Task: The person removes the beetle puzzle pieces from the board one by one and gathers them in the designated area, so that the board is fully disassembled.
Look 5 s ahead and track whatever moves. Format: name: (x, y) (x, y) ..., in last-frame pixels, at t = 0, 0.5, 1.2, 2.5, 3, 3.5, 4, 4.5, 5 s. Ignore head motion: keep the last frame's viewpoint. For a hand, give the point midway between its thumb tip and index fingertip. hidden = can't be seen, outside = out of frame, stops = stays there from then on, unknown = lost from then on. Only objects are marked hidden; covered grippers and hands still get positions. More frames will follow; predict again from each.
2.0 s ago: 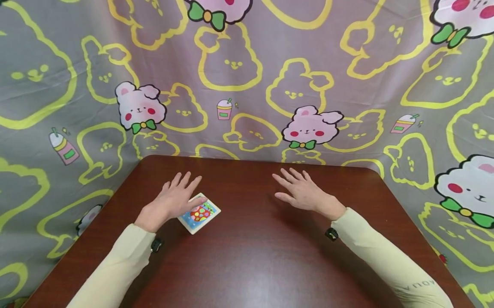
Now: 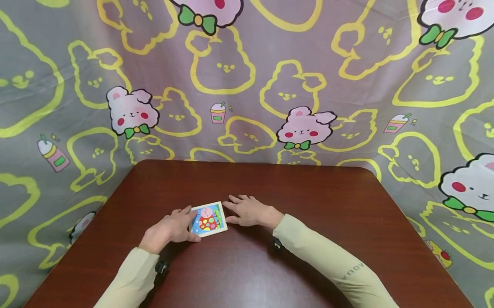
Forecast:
white beetle puzzle board: (208, 219) (214, 221) (225, 215) (254, 208) (267, 209) stops
blue puzzle piece with red tab: hidden hidden hidden (245, 199) (258, 200) stops
blue puzzle edge piece: hidden hidden hidden (254, 199) (267, 200) (269, 200) (269, 200) hidden hidden
blue puzzle corner piece: hidden hidden hidden (263, 199) (277, 201) (277, 200) hidden hidden hidden
left hand: (198, 226) (203, 226) (214, 220) (244, 206) (256, 207) (257, 207) unknown
right hand: (223, 212) (223, 217) (238, 219) (271, 219) (281, 222) (280, 214) (273, 201) (266, 198) (263, 201)

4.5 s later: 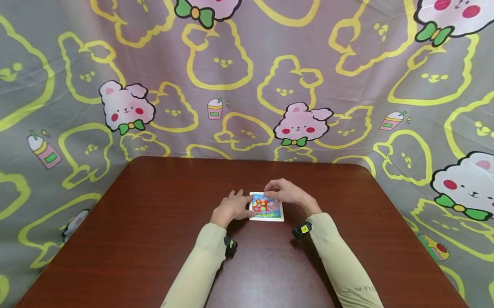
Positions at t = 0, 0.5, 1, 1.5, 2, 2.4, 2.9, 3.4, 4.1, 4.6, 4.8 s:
right hand: (264, 195) (260, 198) (259, 199) stops

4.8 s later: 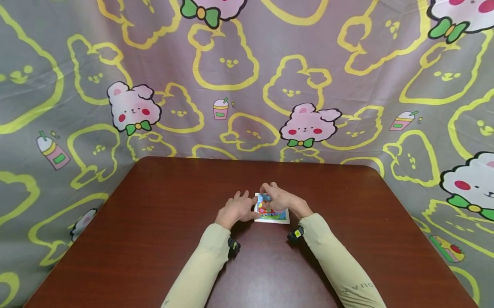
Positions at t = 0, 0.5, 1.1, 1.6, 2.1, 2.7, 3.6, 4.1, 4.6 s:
blue puzzle piece with red tab: (263, 198) (263, 197) (265, 198) (271, 193) (285, 190) (299, 189) (309, 196) (308, 197) hidden
right hand: (262, 202) (262, 200) (261, 205) (266, 199) (280, 196) (297, 191) (309, 196) (308, 196) (295, 191)

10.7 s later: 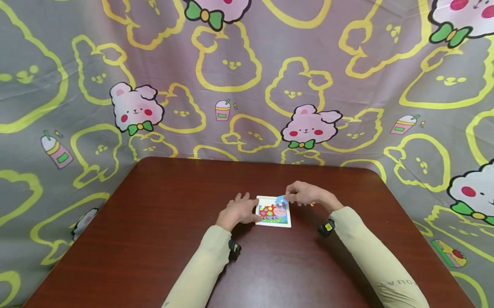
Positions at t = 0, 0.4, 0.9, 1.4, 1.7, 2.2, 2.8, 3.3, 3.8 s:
blue puzzle edge piece: (281, 200) (297, 198) (314, 196) (325, 198) stops
right hand: (287, 201) (303, 199) (320, 196) (333, 199) (333, 201) (333, 203) (312, 192) (293, 192) (287, 195)

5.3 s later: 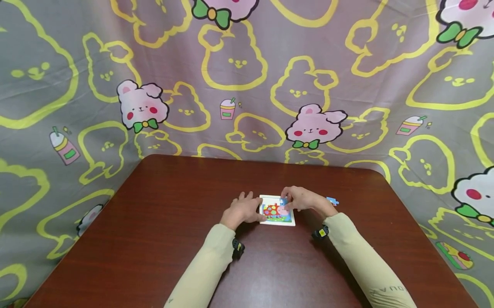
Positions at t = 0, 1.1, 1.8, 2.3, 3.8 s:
blue puzzle corner piece: (284, 201) (283, 195) (303, 189) (316, 190) (342, 197)
right hand: (283, 204) (282, 198) (303, 192) (316, 194) (341, 196)

